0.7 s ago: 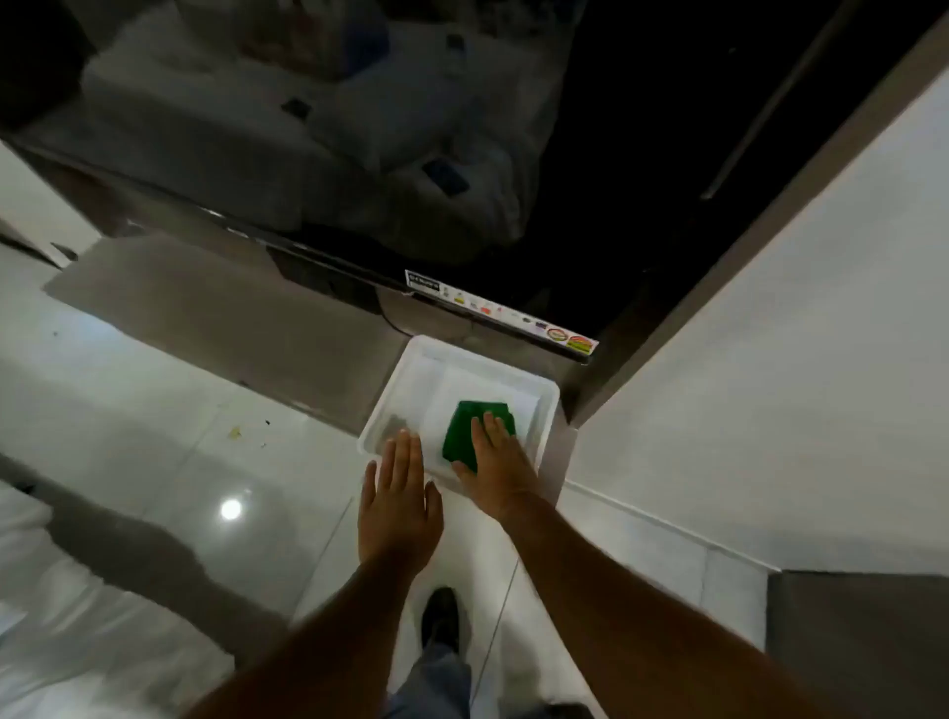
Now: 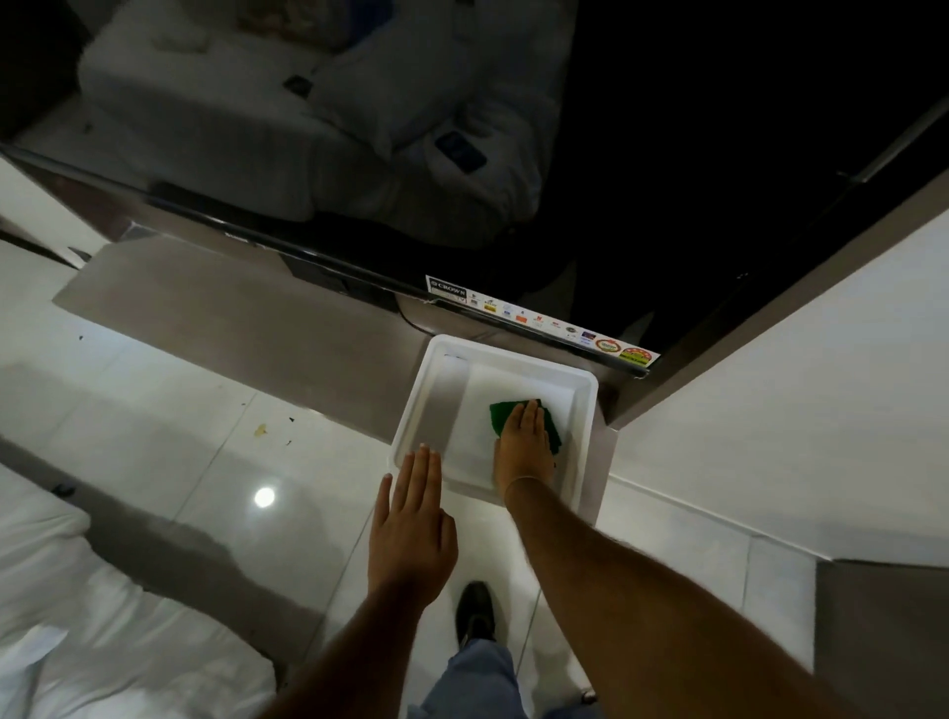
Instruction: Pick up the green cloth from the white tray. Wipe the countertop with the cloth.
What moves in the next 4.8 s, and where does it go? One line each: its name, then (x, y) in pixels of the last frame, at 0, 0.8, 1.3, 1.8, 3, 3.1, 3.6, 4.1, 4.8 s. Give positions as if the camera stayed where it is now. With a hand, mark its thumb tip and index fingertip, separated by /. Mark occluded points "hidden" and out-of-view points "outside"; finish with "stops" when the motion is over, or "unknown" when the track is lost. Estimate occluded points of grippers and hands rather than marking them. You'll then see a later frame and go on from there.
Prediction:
green cloth: (525, 424) outside outside outside outside outside outside outside outside
left hand: (443, 507)/(431, 455) (913, 618)/outside outside outside outside outside outside outside outside
right hand: (503, 443)/(528, 400) outside outside outside outside outside outside outside outside

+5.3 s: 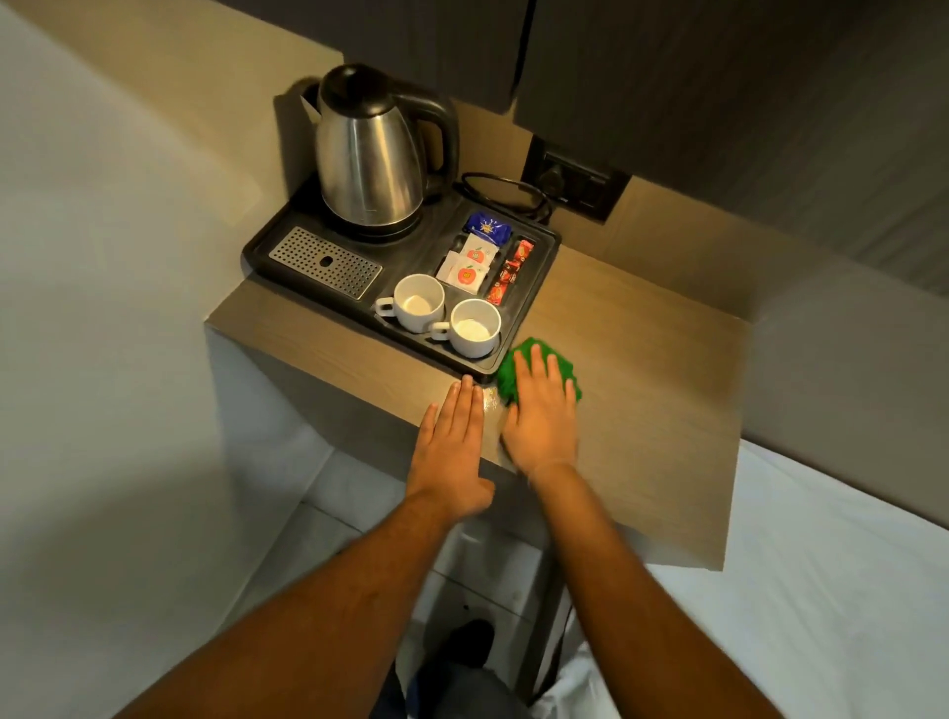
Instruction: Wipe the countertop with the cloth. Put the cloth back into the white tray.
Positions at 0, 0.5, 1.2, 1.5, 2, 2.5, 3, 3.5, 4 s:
green cloth: (537, 372) (724, 367) (735, 365) (662, 311) (674, 490) (667, 522) (237, 544) outside outside
left hand: (486, 479)/(475, 386) (487, 485)/(478, 389) (488, 482)/(477, 386) (487, 485)/(478, 387) (489, 484)/(478, 385) (429, 516)/(412, 434) (196, 638)/(99, 578) outside outside
right hand: (518, 401)/(524, 352) (708, 397)/(727, 359) (715, 388)/(739, 350) (644, 333)/(653, 291) (645, 519)/(669, 466) (645, 568)/(661, 501) (254, 573)/(229, 522) outside outside

